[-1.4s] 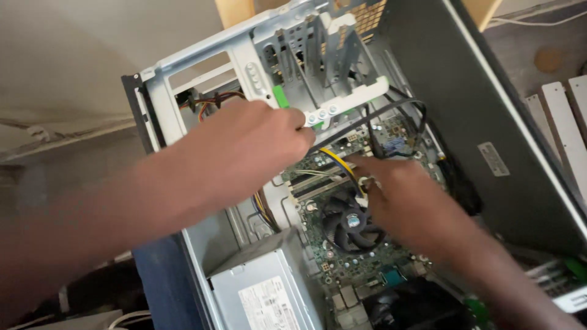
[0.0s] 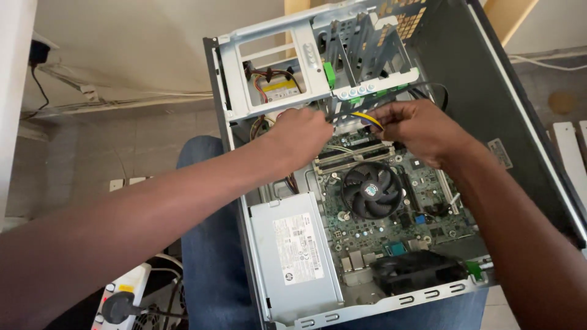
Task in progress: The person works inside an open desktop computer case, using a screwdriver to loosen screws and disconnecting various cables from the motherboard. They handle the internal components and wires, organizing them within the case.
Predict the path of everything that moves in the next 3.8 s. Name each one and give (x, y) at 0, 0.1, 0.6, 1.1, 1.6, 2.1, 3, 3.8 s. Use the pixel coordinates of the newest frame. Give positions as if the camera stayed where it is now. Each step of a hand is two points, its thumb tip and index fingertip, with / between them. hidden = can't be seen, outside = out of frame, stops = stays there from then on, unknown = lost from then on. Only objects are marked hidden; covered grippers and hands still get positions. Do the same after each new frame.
yellow and black power cable: (365, 117) (362, 121) (353, 113) (350, 118) (349, 152) (327, 174) (315, 181) (323, 176)
flat black data cable: (376, 99) (375, 102) (370, 99) (366, 100) (375, 100) (392, 92) (376, 92) (384, 94)
left hand: (310, 137)/(309, 143) (312, 135)/(312, 141) (302, 135)/(315, 128) (306, 132)/(322, 128) (329, 137)/(325, 143) (328, 143)/(337, 132) (332, 128)/(329, 128) (320, 116)/(319, 130)
right hand: (383, 140)/(369, 120) (381, 139)/(370, 123) (390, 123)/(381, 117) (378, 126)/(370, 118) (376, 149)/(368, 150) (366, 200)/(341, 184) (342, 224)/(327, 214) (325, 220)/(334, 210)

